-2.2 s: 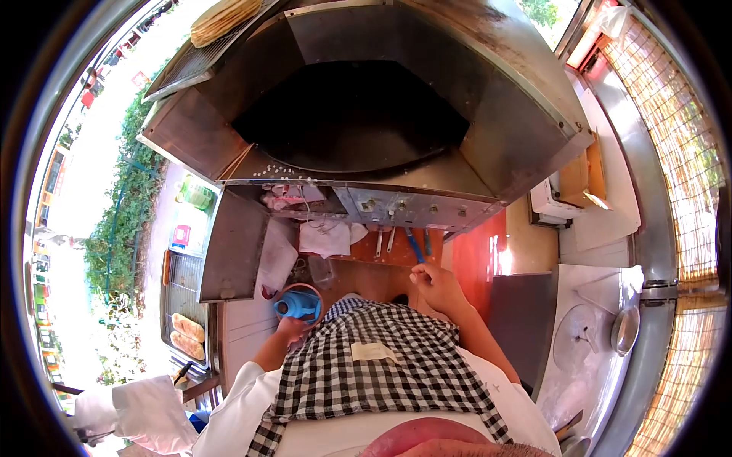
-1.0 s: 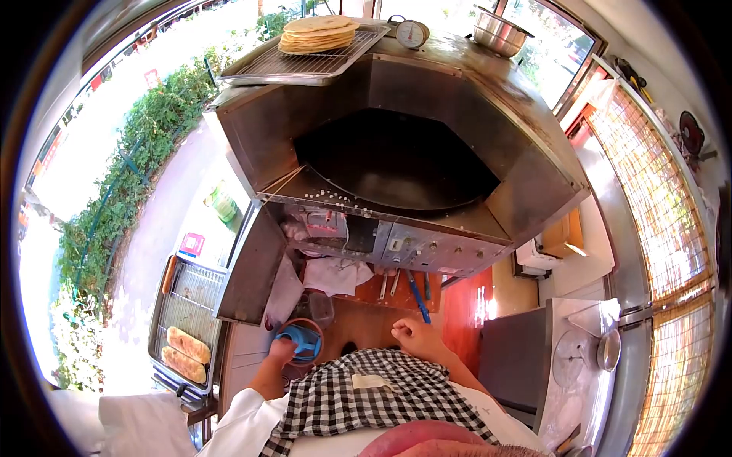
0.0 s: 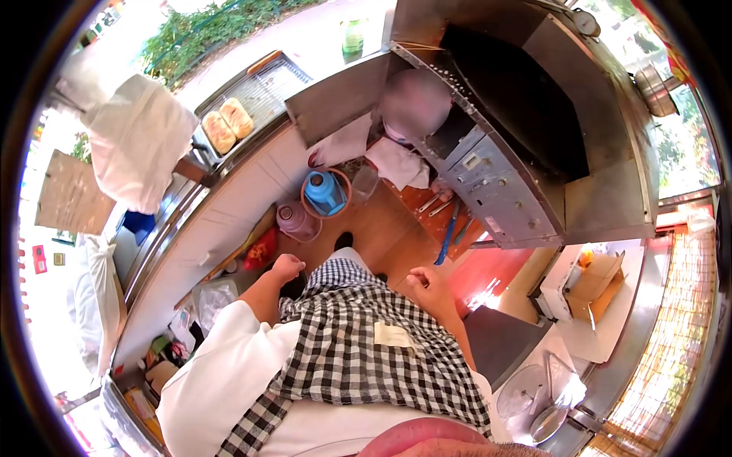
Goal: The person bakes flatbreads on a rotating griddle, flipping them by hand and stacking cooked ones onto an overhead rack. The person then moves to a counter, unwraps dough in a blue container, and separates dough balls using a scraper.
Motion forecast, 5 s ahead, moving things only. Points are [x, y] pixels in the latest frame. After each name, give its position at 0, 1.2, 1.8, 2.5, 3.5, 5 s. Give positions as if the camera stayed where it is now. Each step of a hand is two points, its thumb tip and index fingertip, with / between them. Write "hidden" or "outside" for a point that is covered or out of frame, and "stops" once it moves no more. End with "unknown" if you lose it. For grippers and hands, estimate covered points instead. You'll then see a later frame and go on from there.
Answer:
left hand: [304, 264]/[301, 269] [257, 300]/[255, 302] [274, 319]/[273, 320] [282, 292]/[278, 290] [322, 282]/[321, 274] [481, 391]/[480, 384]
right hand: [410, 278]/[412, 274] [333, 316]/[339, 314] [369, 313]/[372, 312] [395, 335]/[399, 336] [387, 428]/[389, 426] outside

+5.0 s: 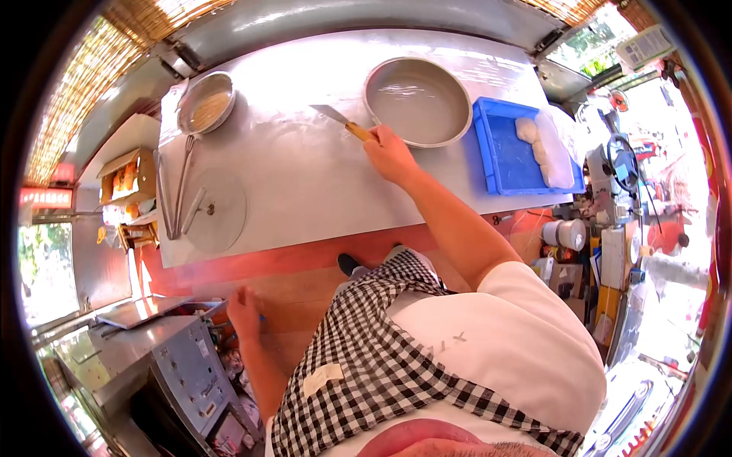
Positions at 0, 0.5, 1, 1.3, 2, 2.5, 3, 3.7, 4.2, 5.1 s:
wooden-handled scraper: [347, 123] [436, 117] [462, 99] [485, 114] [581, 135] [576, 134] [573, 121] [598, 138] [599, 133] [580, 156]
large translucent plastic sheet: [565, 134] [565, 134] [565, 134] [565, 134] [565, 134] [565, 134] [565, 134] [565, 134] [532, 89] [526, 93]
left hand: [248, 290]/[247, 291] [367, 148]/[362, 145] [414, 103]/[403, 94] [454, 98]/[454, 98] [527, 119]/[523, 114] [537, 131]/[539, 120] [541, 130]/[542, 120] [552, 117]/[553, 116] [516, 78]/[509, 73] [536, 146]/[526, 139]
right hand: [369, 142]/[372, 135] [446, 125]/[444, 123] [481, 114]/[475, 105] [512, 122]/[498, 124] [589, 141]/[586, 142] [585, 141]/[582, 141] [580, 127]/[579, 123] [610, 148]/[607, 144] [610, 145]/[606, 141] [585, 164]/[581, 162]

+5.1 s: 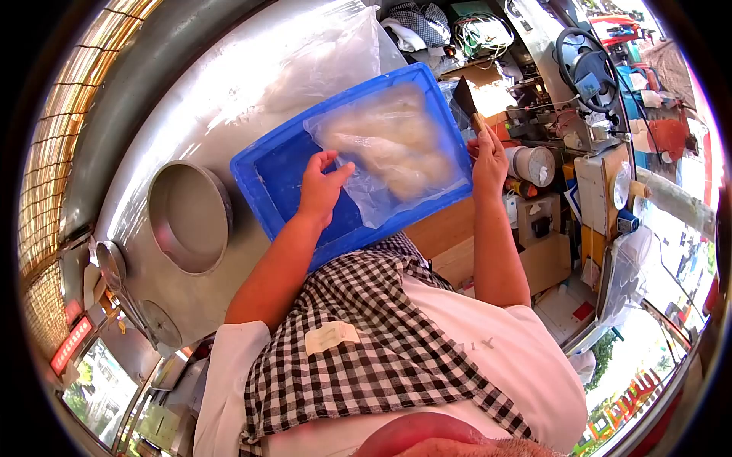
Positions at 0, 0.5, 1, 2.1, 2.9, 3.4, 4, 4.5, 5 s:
wooden-handled scraper: [475, 117] [504, 110] [382, 131] [358, 124] [383, 133] [298, 139] [200, 196] [246, 162] [384, 120]
small translucent plastic sheet: [389, 151] [428, 127] [402, 139] stops
left hand: [353, 166]/[342, 154] [447, 182]/[451, 159] [317, 171]/[313, 156] [303, 179]/[293, 159] [334, 155]/[316, 132] [202, 208]/[199, 209] [188, 214]/[187, 212] [197, 191]/[189, 181] [345, 150]/[352, 130]
right hand: [484, 133]/[480, 125] [516, 130]/[512, 121] [406, 146]/[403, 128] [384, 129]/[375, 112] [407, 125]/[405, 115] [320, 126]/[319, 114] [196, 200]/[201, 187] [261, 150]/[263, 142] [398, 117]/[402, 111]

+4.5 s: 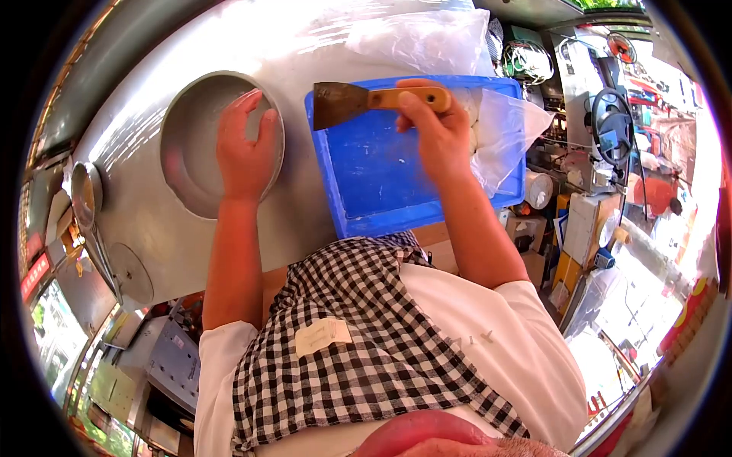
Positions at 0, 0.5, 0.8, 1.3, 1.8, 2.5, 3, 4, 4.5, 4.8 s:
wooden-handled scraper: [371, 99] [494, 120] [491, 112] [492, 108] [484, 105] [480, 101] [475, 99] [468, 99] [476, 105] [470, 108]
left hand: [270, 111]/[261, 94] [438, 129]/[452, 114] [439, 123]/[449, 109] [431, 119]/[442, 108] [428, 118]/[438, 106] [410, 119]/[419, 100] [403, 118]/[409, 94] [409, 119]/[415, 88] [427, 127]/[439, 107] [424, 128]/[434, 108]
right hand: [404, 96]/[400, 88] [509, 123]/[510, 119] [503, 113]/[504, 108] [504, 108]/[508, 104] [493, 105]/[498, 101] [487, 99]/[493, 97] [483, 96]/[489, 94] [474, 93]/[472, 93] [485, 102]/[485, 99] [479, 104]/[478, 102]

